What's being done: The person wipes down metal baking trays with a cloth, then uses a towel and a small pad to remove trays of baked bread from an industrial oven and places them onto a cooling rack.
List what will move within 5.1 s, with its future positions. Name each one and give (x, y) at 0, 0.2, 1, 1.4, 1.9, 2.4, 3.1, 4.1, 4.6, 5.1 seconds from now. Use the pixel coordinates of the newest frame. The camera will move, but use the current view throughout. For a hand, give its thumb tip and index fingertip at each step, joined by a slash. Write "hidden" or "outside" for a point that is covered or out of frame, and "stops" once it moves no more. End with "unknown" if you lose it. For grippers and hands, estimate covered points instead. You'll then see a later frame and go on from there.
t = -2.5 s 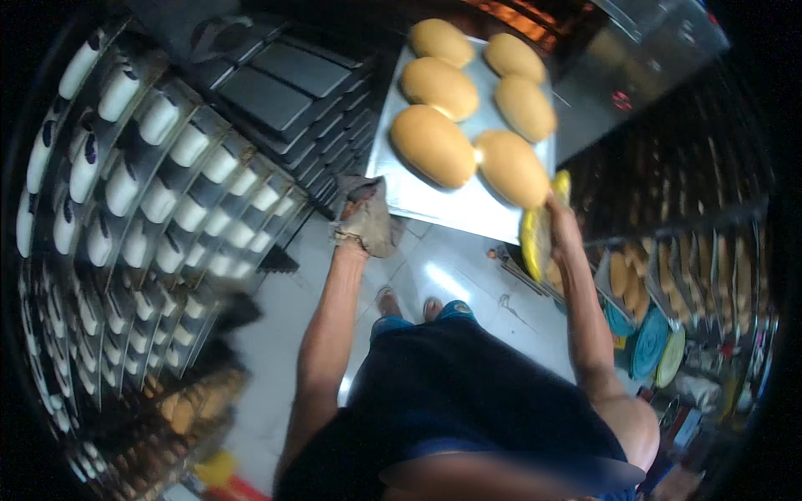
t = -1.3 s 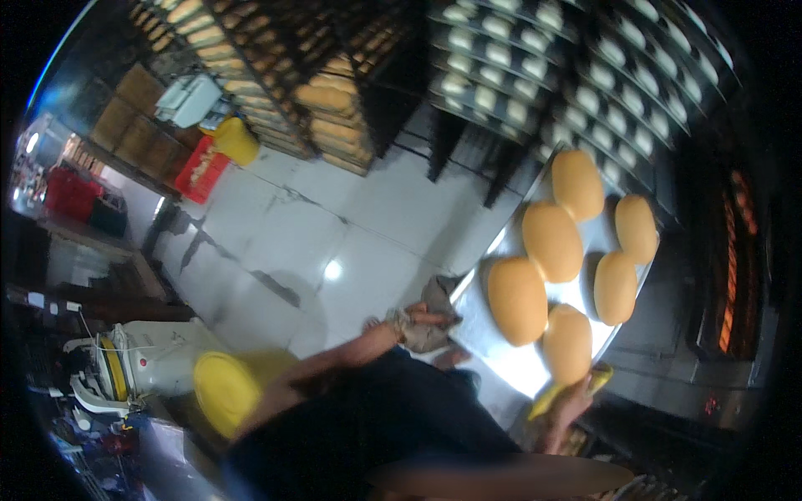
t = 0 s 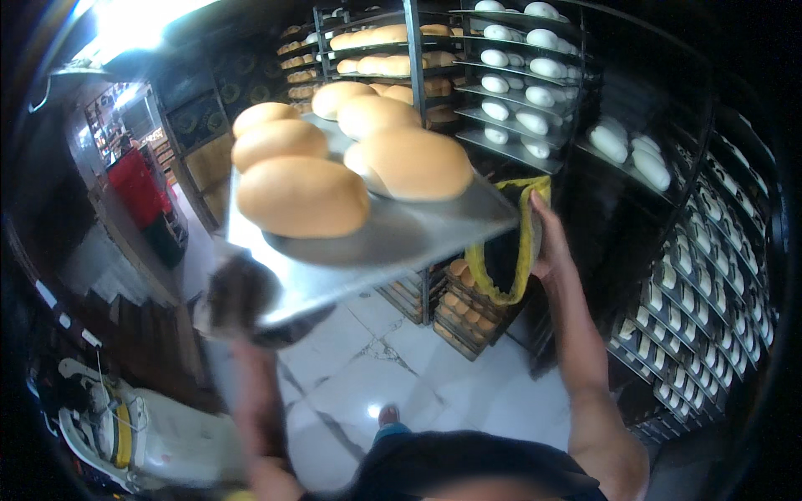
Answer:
metal tray of six large buns: (357, 200) (300, 112) (291, 22) (312, 19) (335, 8) (373, 7) (376, 20) hidden hidden hidden
grey-brown towel: (241, 294) (210, 196) (269, 52) (277, 48) (288, 40) (349, 26) (335, 27) (611, 424) hidden hidden
yellow-edged pad: (504, 240) (487, 219) (486, 217) (482, 220) (475, 219) (478, 234) (474, 265) (663, 480) hidden hidden
left hand: (239, 281)/(245, 274) (192, 177)/(188, 164) (266, 36)/(261, 34) (284, 34)/(274, 30) (281, 19)/(283, 15) (342, 12)/(337, 13) (351, 24)/(349, 21) (628, 392)/(630, 408) unknown
right hand: (532, 194)/(511, 200) (514, 183)/(496, 188) (501, 192)/(496, 197) (495, 197)/(496, 201) (489, 197)/(492, 203) (489, 215)/(496, 224) (490, 252)/(496, 262) (671, 484)/(665, 479) unknown

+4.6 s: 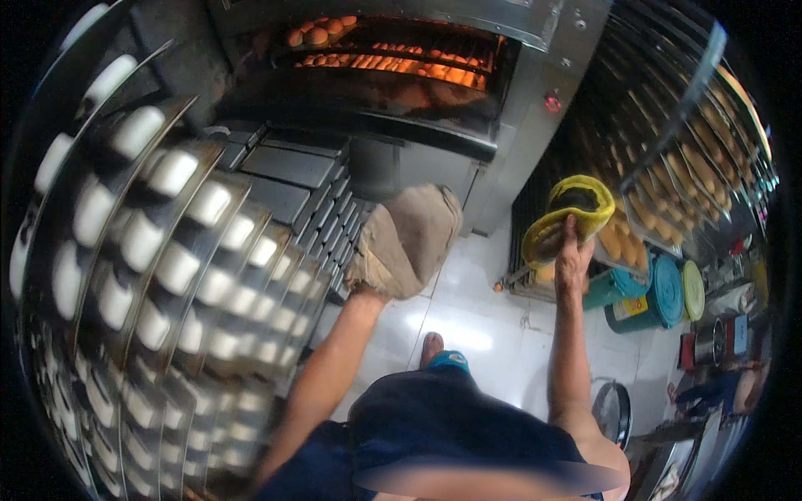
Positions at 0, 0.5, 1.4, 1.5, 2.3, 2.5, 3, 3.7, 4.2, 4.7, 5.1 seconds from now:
metal tray of six large buns: (320, 33) (320, 33) (312, 42) (311, 42) (378, 102) (390, 117) (436, 131) (448, 153) (444, 174) (431, 293) outside
grey-brown towel: (405, 240) (322, 94) (324, 71) (323, 73) (393, 228) (391, 253) (371, 214) (391, 253) (411, 291) (408, 372) outside
yellow-edged pad: (566, 222) (465, 131) (462, 122) (462, 123) (433, 169) (459, 179) (526, 182) (597, 31) outside (536, 62) (366, 238)
left hand: (420, 248)/(411, 215) (336, 91)/(335, 86) (320, 60)/(323, 60) (318, 62)/(321, 63) (387, 213)/(385, 208) (389, 248)/(386, 238) (398, 195)/(395, 187) (388, 230)/(400, 222) (395, 270)/(409, 252) (398, 355)/(401, 335) outside
right hand: (568, 213)/(568, 206) (446, 144)/(449, 117) (450, 124)/(468, 112) (452, 122)/(467, 114) (427, 149)/(419, 160) (452, 161)/(447, 169) (516, 168)/(522, 173) (589, 5)/outside outside (544, 28)/(531, 16) (339, 225)/(336, 204)

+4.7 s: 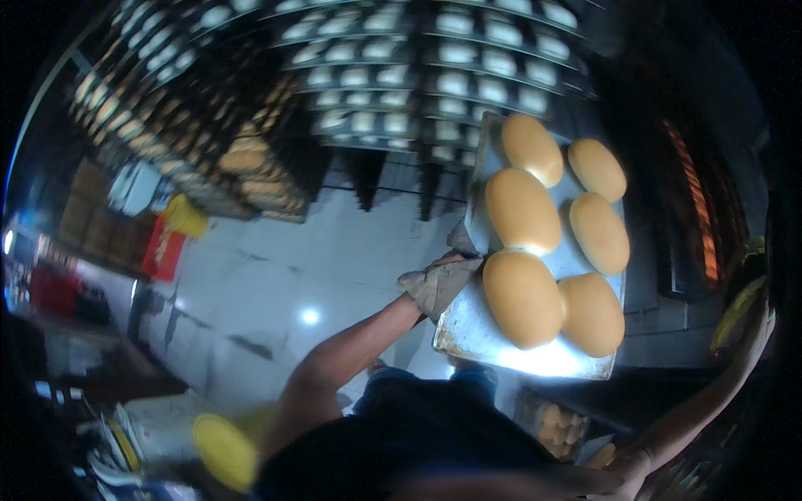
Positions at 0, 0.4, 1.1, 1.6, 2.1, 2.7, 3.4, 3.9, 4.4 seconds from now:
metal tray of six large buns: (549, 240) (268, 222) (54, 154) (54, 103) (78, 67) (96, 44) hidden hidden hidden
grey-brown towel: (444, 278) (215, 313) (42, 214) (48, 132) (64, 101) (84, 75) (77, 85) (241, 163) (380, 188)
yellow-edged pad: (739, 307) (565, 185) (337, 177) (293, 176) (260, 175) (241, 173) (241, 180) (274, 255) (155, 266)
left hand: (460, 262)/(479, 262) (217, 287)/(229, 279) (36, 198)/(39, 198) (45, 120)/(43, 119) (62, 90)/(59, 92) (81, 70)/(82, 73) (91, 85)/(90, 78) (250, 146)/(266, 155) (394, 167)/(403, 184)

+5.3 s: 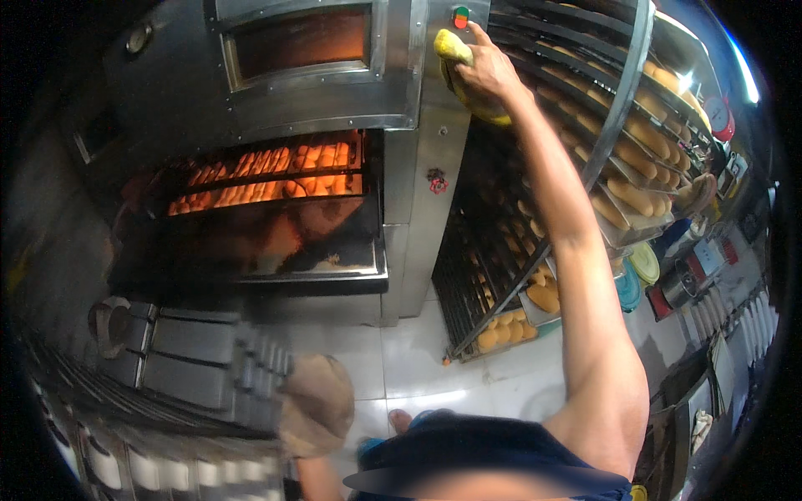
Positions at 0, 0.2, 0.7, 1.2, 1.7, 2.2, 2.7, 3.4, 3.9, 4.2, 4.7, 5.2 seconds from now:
metal tray of many small rolls: (244, 195) (244, 195) (244, 195) (244, 195) (244, 195) (244, 195) (244, 195) (234, 156) (210, 200) (221, 277) (296, 372) (390, 415)
grey-brown towel: (316, 403) (308, 390) (281, 389) (229, 385) (230, 332) (205, 288) (203, 209) (224, 190) (197, 275) (234, 377) (282, 466) outside
yellow-edged pad: (466, 75) (460, 60) (452, 61) (450, 62) (457, 64) (472, 62) (502, 82) (458, 189) (359, 262) (330, 331) (390, 372) (482, 430)
left hand: (297, 389)/(309, 386) (287, 374)/(300, 372) (259, 373)/(272, 369) (211, 377)/(221, 370) (208, 321)/(221, 320) (188, 265)/(202, 269) (204, 188)/(214, 189) (231, 171)/(236, 176) (209, 258)/(197, 251) (213, 351)/(218, 338) (254, 459)/(267, 436) outside
right hand: (457, 67)/(462, 52) (449, 50)/(462, 44) (446, 49)/(454, 36) (440, 53)/(451, 42) (447, 52)/(456, 40) (457, 47)/(469, 34) (492, 59)/(503, 54) (461, 179)/(473, 179) (362, 258)/(366, 265) (328, 307)/(323, 319) (369, 356)/(366, 360) (470, 422)/(470, 425)

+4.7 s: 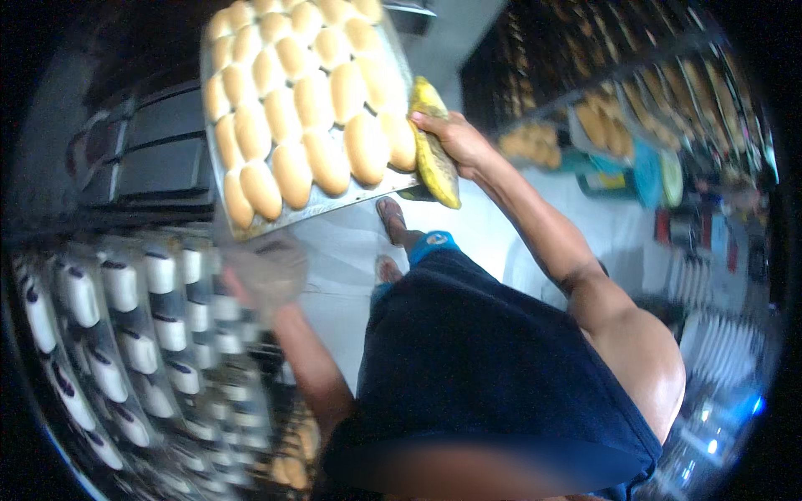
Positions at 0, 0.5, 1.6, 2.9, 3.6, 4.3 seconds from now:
metal tray of many small rolls: (307, 106) (418, 207) (540, 187) (490, 83) stops
grey-brown towel: (267, 267) (335, 338) (476, 240) (447, 279) (214, 79) outside
yellow-edged pad: (432, 144) (504, 258) (567, 238) (501, 242) (369, 8) outside
left hand: (233, 260)/(252, 223) (339, 327)/(340, 320) (490, 239)/(490, 236) (428, 274)/(439, 270) (212, 71)/(197, 71) outside
right hand: (411, 115)/(402, 123) (496, 242)/(492, 246) (567, 223)/(564, 227) (501, 230)/(500, 231) (359, 29)/outside (339, 1)/outside

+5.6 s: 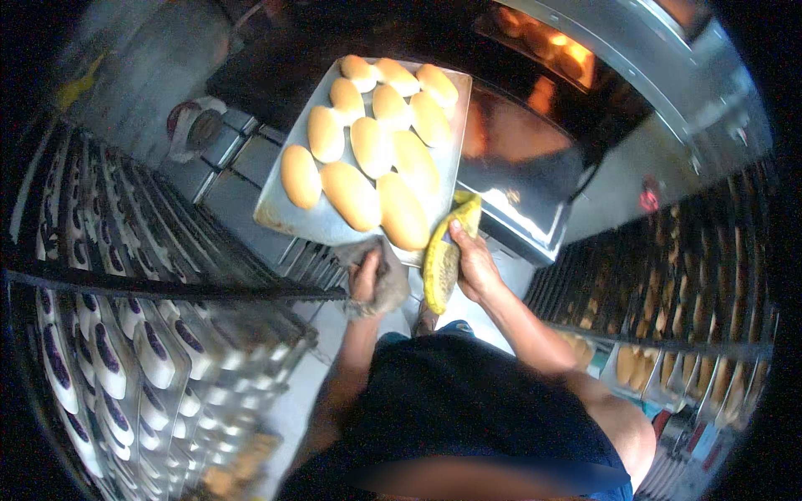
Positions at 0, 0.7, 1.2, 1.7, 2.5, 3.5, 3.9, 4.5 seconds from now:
metal tray of twelve oval rolls: (373, 150) (441, 288) (528, 378) (569, 363) (573, 340) (580, 333) (580, 333) hidden
grey-brown towel: (373, 276) (324, 378) (418, 433) (486, 402) (508, 383) (476, 406) (407, 259) (436, 47)
yellow-edged pad: (449, 250) (514, 348) (548, 434) (579, 414) (589, 383) (510, 442) (566, 294) (500, 181)
left hand: (371, 252)/(374, 240) (310, 359)/(316, 362) (428, 429)/(430, 423) (497, 398)/(499, 395) (516, 369)/(516, 367) (467, 394)/(479, 398) (380, 236)/(405, 219) (461, 40)/(450, 32)
right hand: (449, 224)/(437, 229) (509, 331)/(504, 332) (549, 422)/(542, 426) (583, 400)/(578, 402) (597, 369)/(591, 371) (519, 434)/(513, 437) (544, 320)/(553, 294) (475, 211)/(481, 158)

